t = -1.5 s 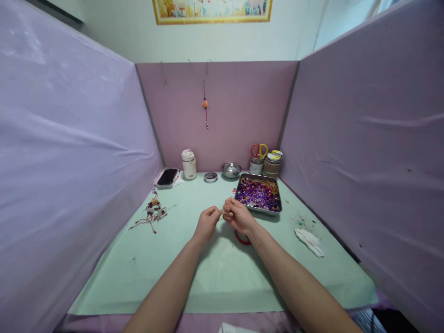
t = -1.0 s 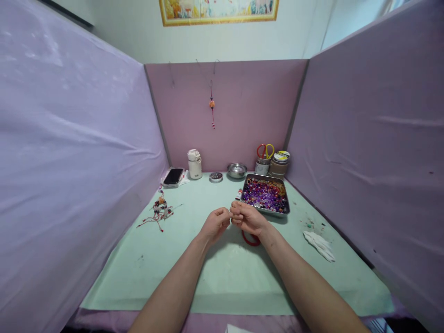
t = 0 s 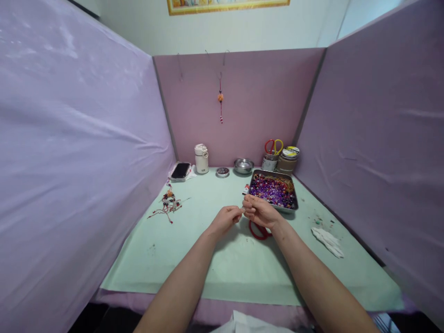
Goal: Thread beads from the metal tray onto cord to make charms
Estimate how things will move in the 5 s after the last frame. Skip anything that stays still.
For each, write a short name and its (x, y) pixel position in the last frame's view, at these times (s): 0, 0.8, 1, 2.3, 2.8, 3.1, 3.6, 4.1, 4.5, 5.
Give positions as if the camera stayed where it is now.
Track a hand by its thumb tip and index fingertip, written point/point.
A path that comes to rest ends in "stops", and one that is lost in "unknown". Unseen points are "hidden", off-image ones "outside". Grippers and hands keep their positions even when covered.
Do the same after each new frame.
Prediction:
thin cord with small beads: (242, 211) (238, 203) (243, 204) (239, 202) (239, 202) (239, 201) (239, 202) (240, 202) (240, 203) (245, 208)
left hand: (245, 209)/(237, 219) (239, 204)/(235, 216) (244, 208)/(239, 218) (235, 202)/(235, 211) (236, 202)/(234, 211) (236, 202)/(234, 212) (237, 202)/(234, 212) (238, 204)/(237, 214) (238, 205)/(237, 215) (244, 211)/(244, 219)
right hand: (246, 199)/(251, 203) (246, 193)/(242, 199) (245, 195)/(244, 197) (244, 204)/(244, 206) (244, 204)/(244, 206) (244, 204)/(245, 206) (244, 205)/(244, 207) (243, 202)/(243, 206) (242, 202)/(242, 202) (245, 210)/(242, 202)

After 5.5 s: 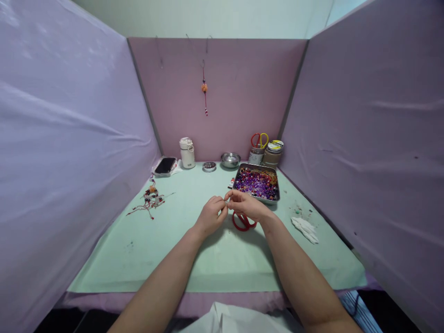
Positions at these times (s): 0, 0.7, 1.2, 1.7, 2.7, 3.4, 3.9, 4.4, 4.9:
thin cord with small beads: (227, 203) (231, 202) (229, 202) (225, 199) (220, 197) stops
left hand: (227, 206)/(227, 214) (230, 211)/(227, 220) (227, 206)/(225, 216) (224, 201)/(224, 208) (215, 192)/(213, 190) (217, 196)/(218, 197) (216, 198)/(219, 200) stops
right hand: (226, 204)/(226, 201) (231, 193)/(234, 195) (229, 190)/(229, 199) (228, 194)/(230, 198) (223, 196)/(226, 198) (225, 192)/(228, 195) stops

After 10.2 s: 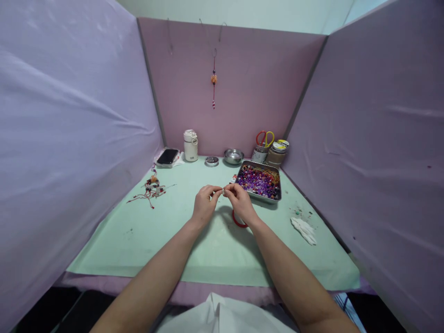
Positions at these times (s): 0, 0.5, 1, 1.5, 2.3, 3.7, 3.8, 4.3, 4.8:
left hand: (221, 191)/(224, 192) (223, 194)/(225, 196) (222, 192)/(223, 194) (217, 188)/(215, 190) (225, 195)/(223, 193) (221, 189)/(218, 190) stops
right hand: (226, 190)/(226, 191) (224, 193)/(223, 194) (223, 192)/(224, 194) (222, 198)/(221, 199) (224, 193)/(226, 194) (228, 189)/(227, 191) (227, 191)/(226, 193) (226, 196)/(225, 198) (226, 196)/(225, 198)

